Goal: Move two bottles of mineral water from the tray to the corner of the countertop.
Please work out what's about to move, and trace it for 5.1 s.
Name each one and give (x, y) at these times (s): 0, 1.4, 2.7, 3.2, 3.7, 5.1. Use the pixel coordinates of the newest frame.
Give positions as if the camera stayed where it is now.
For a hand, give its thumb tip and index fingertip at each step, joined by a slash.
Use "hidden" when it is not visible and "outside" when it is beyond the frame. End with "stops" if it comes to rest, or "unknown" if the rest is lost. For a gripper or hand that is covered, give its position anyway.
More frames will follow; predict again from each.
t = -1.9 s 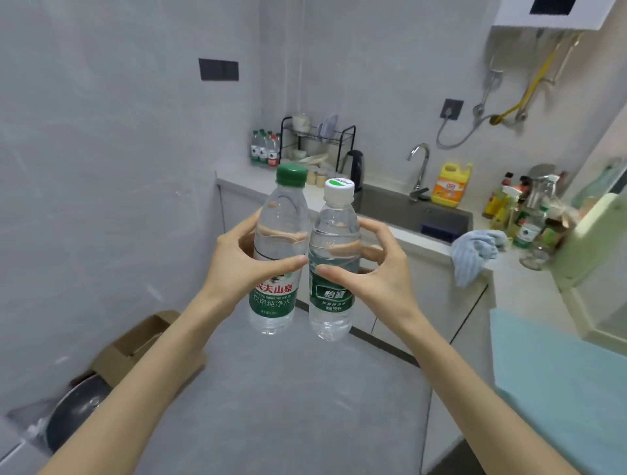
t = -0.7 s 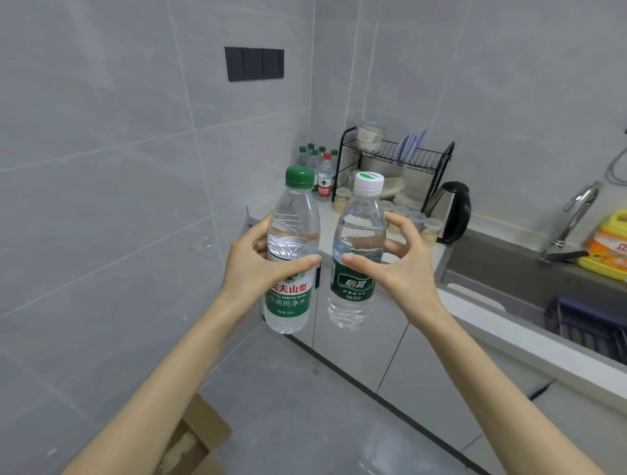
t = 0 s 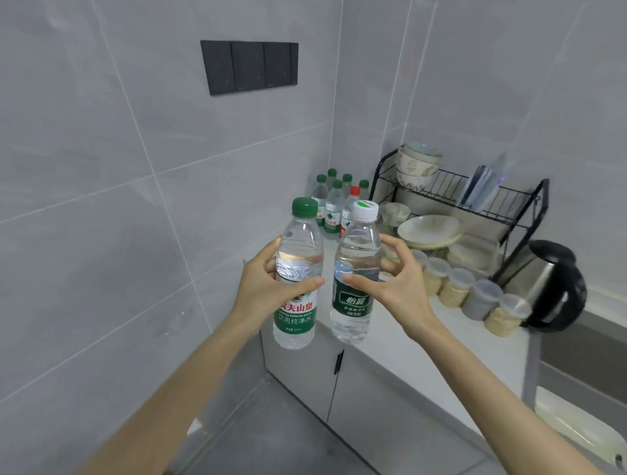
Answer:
green-capped water bottle: (298, 274) (310, 240) (307, 222) (308, 209) stops
white-capped small water bottle: (356, 273) (334, 241) (333, 236) (333, 236) (326, 217) (324, 216)
left hand: (320, 285)/(303, 244) (317, 241)/(310, 219) (312, 206)/(314, 197) (311, 192)/(312, 184) (311, 192)/(312, 185) (305, 183)/(305, 173)
right hand: (345, 282)/(370, 239) (323, 236)/(337, 221) (333, 215)/(330, 209) (333, 213)/(328, 205) (329, 197)/(329, 191) (344, 193)/(345, 177)

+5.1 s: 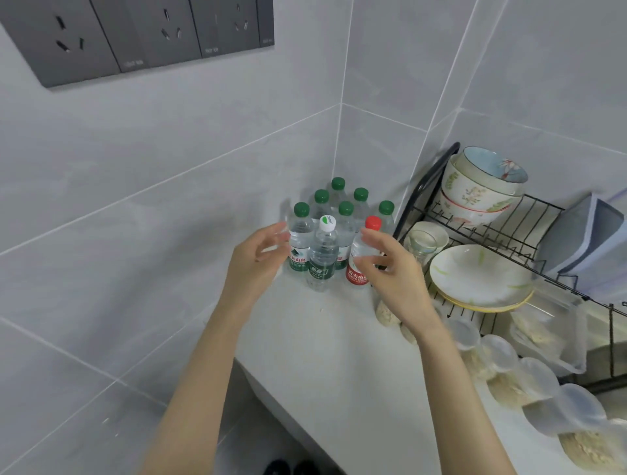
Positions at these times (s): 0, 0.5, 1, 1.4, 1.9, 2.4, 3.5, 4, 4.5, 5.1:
left hand: (288, 243)/(288, 222) (280, 311)/(287, 285) outside outside unknown
right hand: (357, 259)/(360, 229) (358, 336)/(363, 302) outside unknown

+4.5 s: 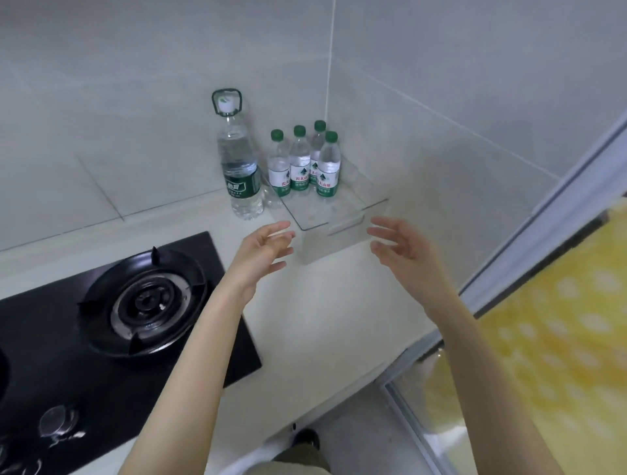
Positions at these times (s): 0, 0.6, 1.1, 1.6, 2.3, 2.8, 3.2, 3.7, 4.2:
green-capped water bottle: (328, 166) (328, 166) (327, 167) (323, 172) (289, 137) (243, 176) (224, 183) (218, 185) (182, 175)
green-capped water bottle: (279, 165) (279, 165) (279, 165) (279, 165) (279, 165) (279, 165) (278, 167) (283, 161) (265, 131)
left hand: (290, 235)/(292, 221) (306, 214)/(291, 195) (301, 212)/(288, 189) (300, 214)/(286, 191) (312, 154)/(280, 128) (275, 178)/(238, 164) (255, 185)/(221, 170) (251, 187)/(218, 172) (231, 177)/(188, 163)
right hand: (372, 243)/(370, 220) (342, 170)/(340, 154) (325, 145)/(327, 132) (313, 147)/(318, 140) (281, 72)/(282, 55) (287, 128)/(284, 117) (271, 147)/(271, 131) (271, 134)/(276, 120) (250, 79)/(252, 52)

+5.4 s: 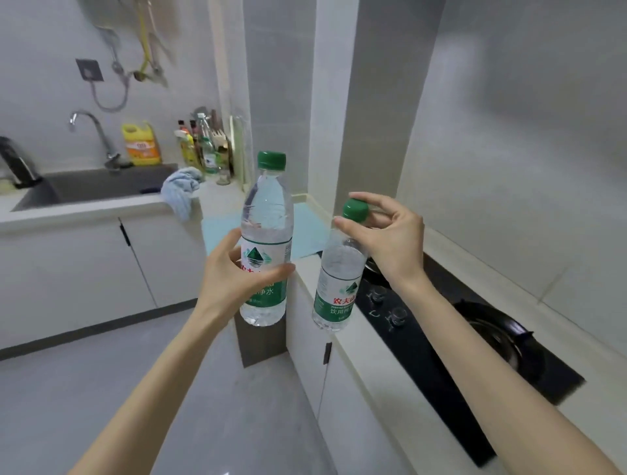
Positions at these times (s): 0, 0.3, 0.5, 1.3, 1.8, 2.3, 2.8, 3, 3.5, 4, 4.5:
green-capped water bottle: (265, 240) (147, 233) (80, 231) outside outside outside outside outside outside outside outside
green-capped water bottle: (340, 267) (228, 251) (167, 243) (20, 180) outside outside outside outside outside outside outside
left hand: (293, 270)/(271, 232) (176, 262)/(153, 226) (114, 256)/(86, 224) outside outside outside outside outside outside outside outside
right hand: (335, 222)/(350, 198) (217, 207)/(232, 184) (151, 199)/(165, 175) outside outside outside outside outside outside outside outside

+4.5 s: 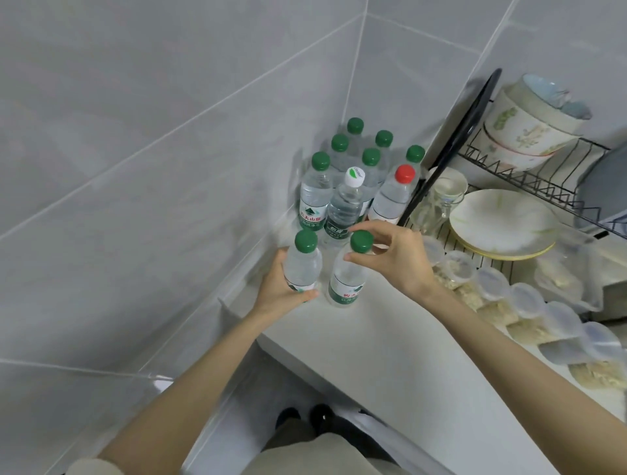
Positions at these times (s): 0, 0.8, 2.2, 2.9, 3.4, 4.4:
green-capped water bottle: (303, 265) (303, 274) (302, 274) (300, 217) stops
green-capped water bottle: (350, 269) (355, 271) (371, 232) stops
left hand: (319, 294)/(300, 257) (315, 258)/(313, 226) (315, 258)/(309, 241) (312, 198)/(296, 195) (308, 198)/(299, 172) (345, 311)/(336, 276)
right hand: (344, 256)/(348, 231) (364, 255)/(360, 233) (358, 191)/(354, 159) (354, 200)/(351, 160) (354, 206)/(352, 160) (438, 298)/(432, 270)

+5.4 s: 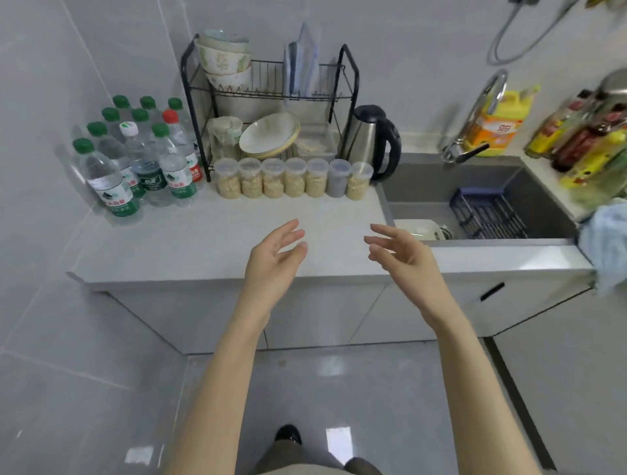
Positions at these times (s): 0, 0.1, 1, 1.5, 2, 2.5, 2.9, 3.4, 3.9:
left hand: (304, 241)/(299, 216) (344, 244)/(339, 220) outside unknown
right hand: (372, 245)/(369, 226) (414, 258)/(411, 237) outside unknown

